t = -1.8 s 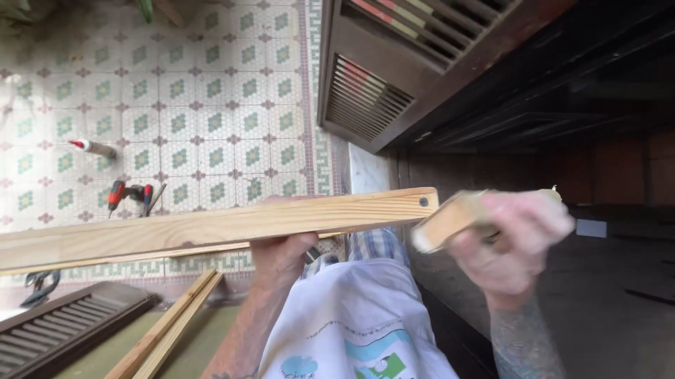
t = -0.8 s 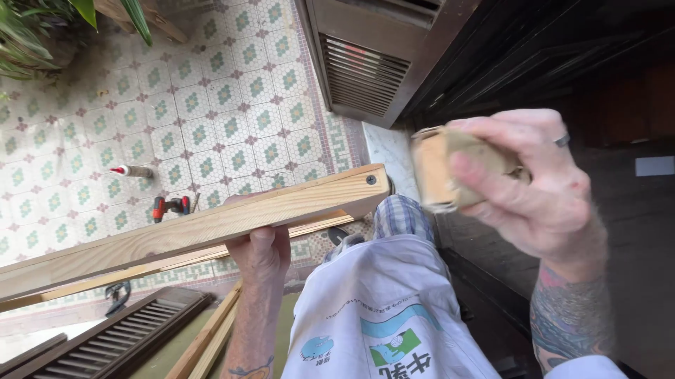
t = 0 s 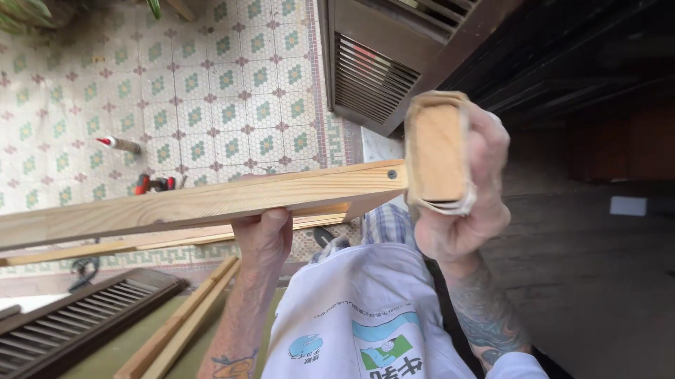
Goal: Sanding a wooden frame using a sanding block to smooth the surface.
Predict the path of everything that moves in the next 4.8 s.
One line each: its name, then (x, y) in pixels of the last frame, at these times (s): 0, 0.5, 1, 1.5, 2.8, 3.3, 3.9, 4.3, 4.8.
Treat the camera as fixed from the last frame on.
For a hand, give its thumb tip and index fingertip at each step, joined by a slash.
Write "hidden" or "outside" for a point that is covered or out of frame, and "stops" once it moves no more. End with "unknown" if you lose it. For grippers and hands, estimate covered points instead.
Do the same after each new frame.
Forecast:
wooden frame: (195, 206) (198, 216) (195, 219) (195, 234) (213, 332) (273, 348) (284, 351) (273, 347) (271, 344)
sanding block wrapped in sandpaper: (439, 154) (433, 179) (458, 163) (444, 198) (458, 215) outside (463, 347) (456, 327) (475, 329)
left hand: (282, 211)/(267, 185) (316, 215)/(300, 190) (308, 221)/(296, 193) (287, 242)/(284, 213) (304, 330)/(312, 305) outside/(267, 351) outside/(263, 353) outside/(260, 344) outside/(258, 335)
right hand: (442, 202)/(476, 146) (436, 217)/(453, 169) (455, 195)/(449, 164) (433, 216)/(443, 187) (468, 238)/(428, 237) (506, 373)/outside (490, 360)/(462, 373) outside outside

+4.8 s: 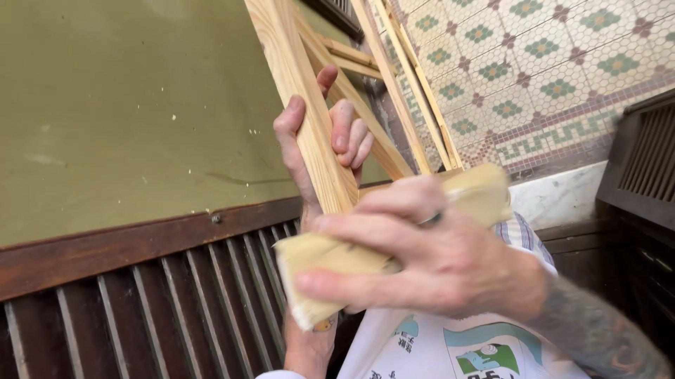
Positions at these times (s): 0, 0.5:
wooden frame: (332, 84) (295, 95)
sanding block wrapped in sandpaper: (385, 247) (474, 201)
left hand: (295, 98)/(336, 70) (281, 120)/(300, 77)
right hand: (346, 272)/(327, 256) (496, 173)/(478, 138)

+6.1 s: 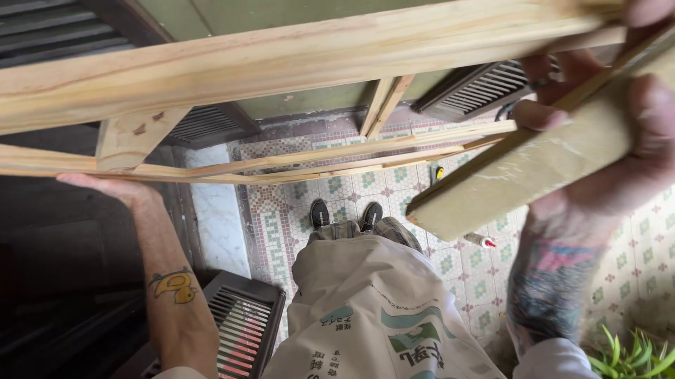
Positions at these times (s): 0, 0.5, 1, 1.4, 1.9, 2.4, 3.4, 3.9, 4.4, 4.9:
wooden frame: (285, 74) (378, 70) outside outside outside outside outside outside (649, 89) (638, 92)
sanding block wrapped in sandpaper: (548, 153) (549, 133) (614, 101) outside outside outside outside outside outside outside
left hand: (69, 182)/(82, 143) (32, 172)/(18, 140) unknown
right hand: (645, 93)/(639, 11) (569, 94)/(551, 36) (617, 98)/(576, 46) outside outside outside outside outside outside outside

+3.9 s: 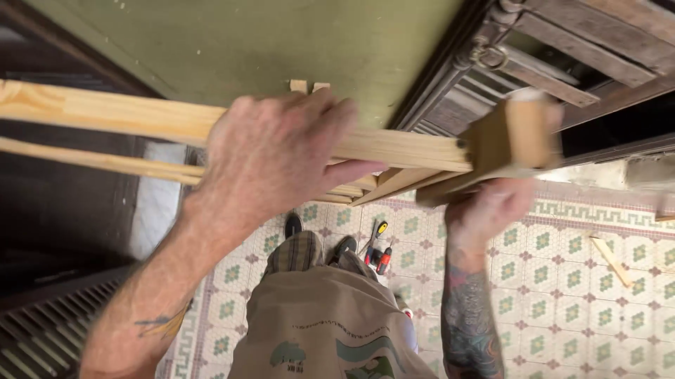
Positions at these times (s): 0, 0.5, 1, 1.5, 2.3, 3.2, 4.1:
wooden frame: (211, 132) (209, 139) (214, 141) (214, 133) (215, 133) (228, 122) (228, 135)
sanding block wrapped in sandpaper: (496, 147) (543, 162) (543, 171) (502, 141) (500, 139) (436, 171) (568, 185)
left hand: (382, 171)/(324, 128) (389, 186)/(320, 149) (391, 185)/(327, 135) (392, 184)/(324, 148) (396, 178)/(327, 140) (384, 159)/(337, 107) (387, 176)/(328, 134)
right hand: (520, 184)/(521, 133) (538, 202)/(565, 143) (499, 190)/(529, 190) (502, 181)/(519, 126) (498, 167)/(524, 119) (438, 173)/(480, 172) (498, 212)/(497, 144)

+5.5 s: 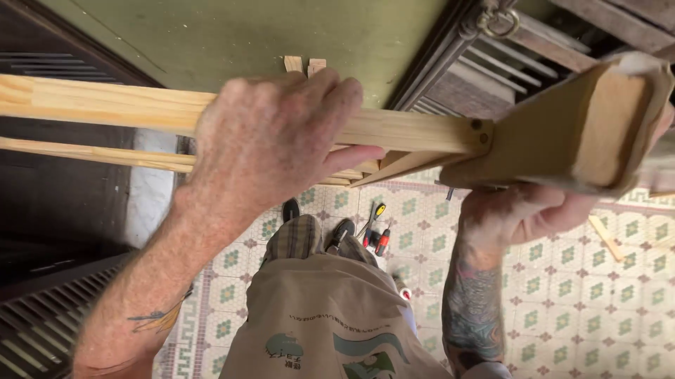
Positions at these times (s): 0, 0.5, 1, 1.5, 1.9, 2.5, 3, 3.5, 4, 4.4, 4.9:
wooden frame: (200, 116) (208, 103) (206, 109) (219, 109) (229, 105) (243, 123) (250, 123) (264, 129) (271, 124) (234, 116) (274, 122)
sanding block wrapped in sandpaper: (564, 132) (539, 84) (524, 135) (591, 161) (527, 150) (508, 162) (511, 163) (515, 148) (544, 103) (467, 148) (499, 120)
left hand: (385, 154)/(322, 107) (390, 153)/(334, 106) (391, 156)/(331, 111) (391, 145)/(334, 92) (383, 146)/(320, 115) (392, 162)/(324, 135) (385, 155)/(326, 133) (380, 150)/(331, 137) (380, 156)/(328, 134) (339, 156)/(324, 125) (388, 158)/(331, 137)
right hand: (539, 206)/(574, 184) (529, 119)/(570, 93) (516, 167)/(548, 119) (523, 175)/(542, 122) (444, 147)/(505, 91) (503, 191)/(493, 131) (486, 169)/(541, 112) (478, 167)/(537, 125) (524, 125)/(539, 75) (391, 189)/(527, 118) (479, 154)/(509, 110)

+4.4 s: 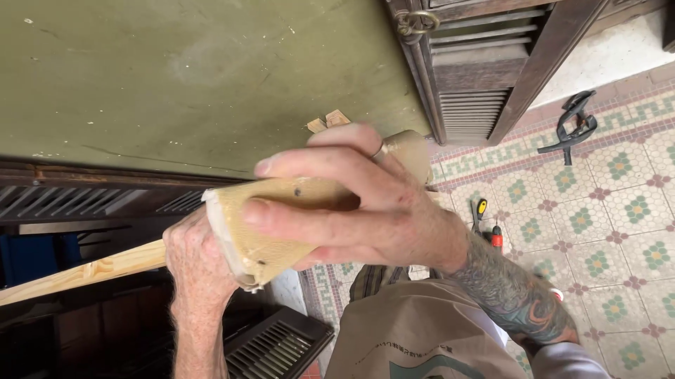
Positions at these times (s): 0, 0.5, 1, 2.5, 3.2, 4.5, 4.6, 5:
wooden frame: (153, 255) (170, 250) (161, 256) (160, 263) (163, 259) (248, 221) (248, 227) (183, 256)
sanding block wrapped in sandpaper: (306, 211) (370, 152) (333, 194) (323, 191) (395, 168) (481, 237) (481, 236) (473, 231)
left hand: (263, 236)/(241, 220) (298, 223)/(231, 233) (262, 228)/(240, 211) (296, 235)/(234, 241) (297, 231)/(240, 217) (351, 244)/(354, 224) (336, 238)/(359, 228) (343, 243)/(297, 208)
right hand: (282, 259)/(289, 189) (376, 186)/(367, 143) (318, 235)/(315, 179) (338, 232)/(324, 173) (403, 189)/(389, 157) (484, 250)/(479, 221) (485, 250)/(480, 221) (482, 244)/(484, 201)

